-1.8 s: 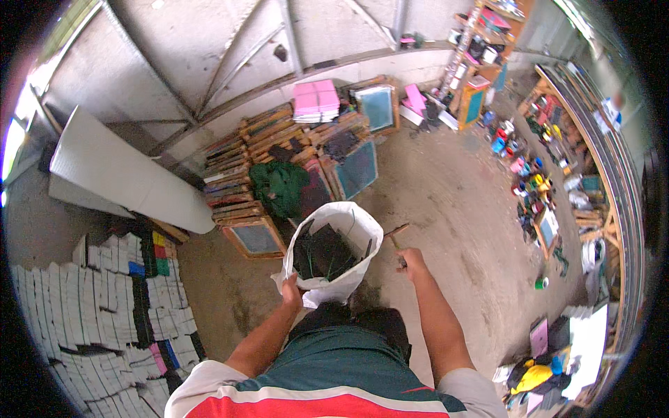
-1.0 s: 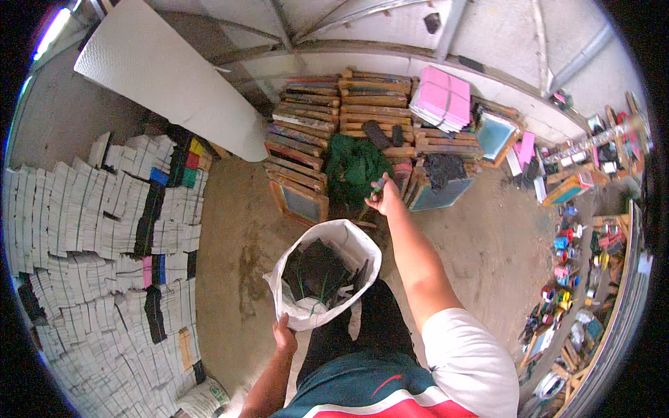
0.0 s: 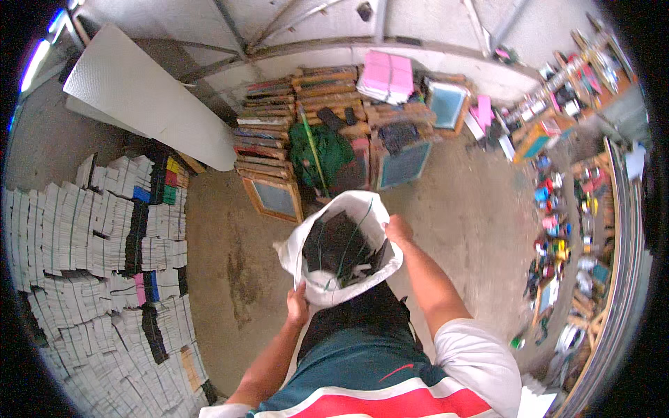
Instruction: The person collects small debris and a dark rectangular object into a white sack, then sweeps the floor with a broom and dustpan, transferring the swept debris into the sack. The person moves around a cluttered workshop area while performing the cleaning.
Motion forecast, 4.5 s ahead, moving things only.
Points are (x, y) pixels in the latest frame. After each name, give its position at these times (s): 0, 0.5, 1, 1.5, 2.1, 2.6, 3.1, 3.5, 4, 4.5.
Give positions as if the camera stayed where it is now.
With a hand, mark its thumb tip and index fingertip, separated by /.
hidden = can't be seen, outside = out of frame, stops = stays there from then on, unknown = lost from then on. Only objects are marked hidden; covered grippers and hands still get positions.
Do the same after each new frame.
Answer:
white woven sack: (341, 249) (402, 273) (477, 296) (522, 286) (550, 242) (545, 222) (527, 236) (530, 243) stops
bunch of dark green rags: (534, 277) (534, 277) (534, 277) (534, 277) (534, 277) (534, 277) (534, 277) (534, 277) (527, 269) (532, 263)
left hand: (303, 283)/(309, 282) (359, 265)/(354, 273) (471, 274)/(464, 274) (518, 264)/(514, 264) (545, 229)/(541, 227) (550, 222)/(547, 216) (543, 222)/(542, 221) (540, 225)/(539, 222) (537, 225)/(536, 223) (536, 227)/(535, 225)
right hand: (381, 223)/(389, 225) (440, 286)/(441, 291) (482, 324)/(478, 326) (527, 309)/(522, 313) (551, 258)/(546, 262) (542, 227)/(537, 230) (522, 241)/(518, 244) (525, 269)/(534, 273) (523, 272)/(526, 269) (532, 261)/(539, 259)

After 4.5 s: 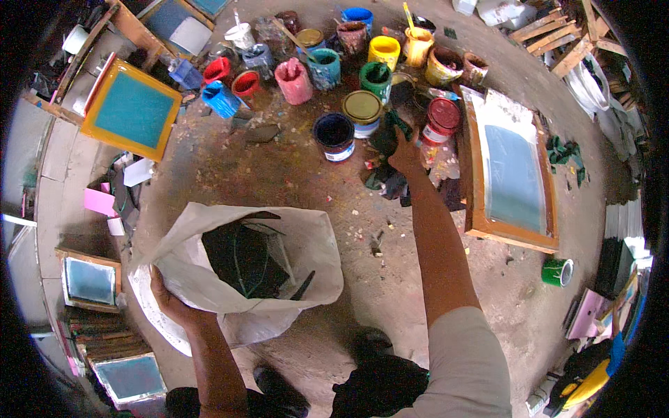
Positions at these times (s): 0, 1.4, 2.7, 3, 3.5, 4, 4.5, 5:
white woven sack: (238, 272) (249, 269) (252, 273) (244, 277) (237, 284) (233, 287) (197, 308) (158, 340)
bunch of dark green rags: (391, 172) (395, 163) (434, 190) (420, 200) (414, 205) (395, 275) (271, 246) hidden
left hand: (150, 272)/(161, 253) (184, 278)/(192, 260) (197, 269)/(207, 252) (196, 274)/(208, 256) (191, 276)/(205, 263) (197, 278)/(205, 263) (232, 288)/(216, 252) (203, 343)/(188, 303)
right hand: (392, 159)/(400, 126) (406, 147)/(408, 136) (437, 193)/(453, 194) (431, 211)/(439, 201) (425, 201)/(429, 185) (384, 275)/(373, 257) (287, 251)/(281, 233) (231, 266)/(232, 254)

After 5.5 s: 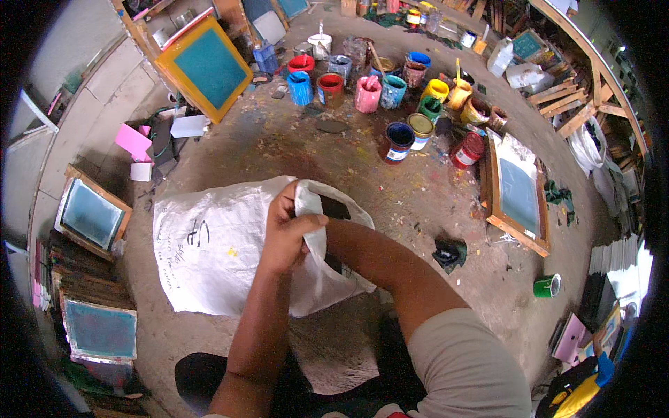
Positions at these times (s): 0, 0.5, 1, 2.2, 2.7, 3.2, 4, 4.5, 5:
white woven sack: (256, 247) (301, 250) (310, 245) (286, 250) (287, 243) (300, 241) (297, 242) (268, 236) (210, 258)
small dark crumpled scrap: (450, 254) (436, 256) (426, 257) hidden hidden hidden hidden hidden hidden
left hand: (324, 218)/(319, 195) (334, 210)/(329, 187) (331, 208)/(327, 184) (346, 238)/(345, 209) (350, 224)/(348, 201) (348, 218)/(345, 196) (357, 218)/(354, 195) (343, 223)/(342, 201) (148, 256)/(145, 235)
right hand: (289, 218)/(292, 212) (381, 232)/(383, 225) (425, 266)/(418, 248) (280, 239)/(280, 224) (288, 241)/(289, 221) (406, 241)/(415, 216) (348, 239)/(343, 227) (375, 240)/(384, 232) (333, 234)/(337, 245)

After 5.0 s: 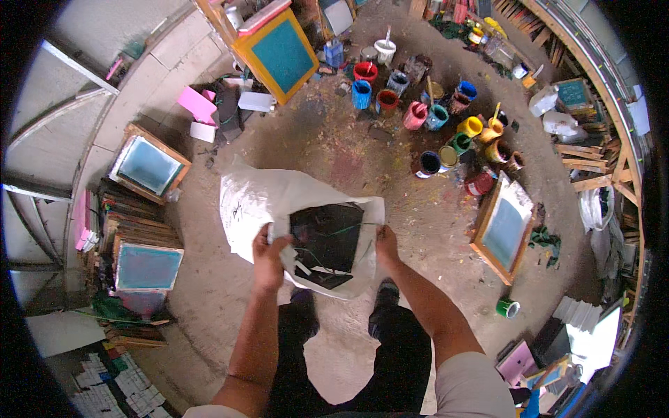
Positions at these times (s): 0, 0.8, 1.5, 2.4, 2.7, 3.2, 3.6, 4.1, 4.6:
white woven sack: (303, 230) (351, 305) (347, 331) (329, 314) (375, 359) outside outside outside outside
left hand: (286, 238)/(283, 224) (276, 311)/(276, 306) (289, 325)/(281, 330) (291, 322)/(290, 315) (312, 368)/(304, 372) outside outside outside outside
right hand: (378, 225)/(378, 232) (412, 292)/(416, 293) (415, 349)/(423, 353) (388, 362)/(381, 367) (371, 412)/(359, 413) outside outside outside unknown

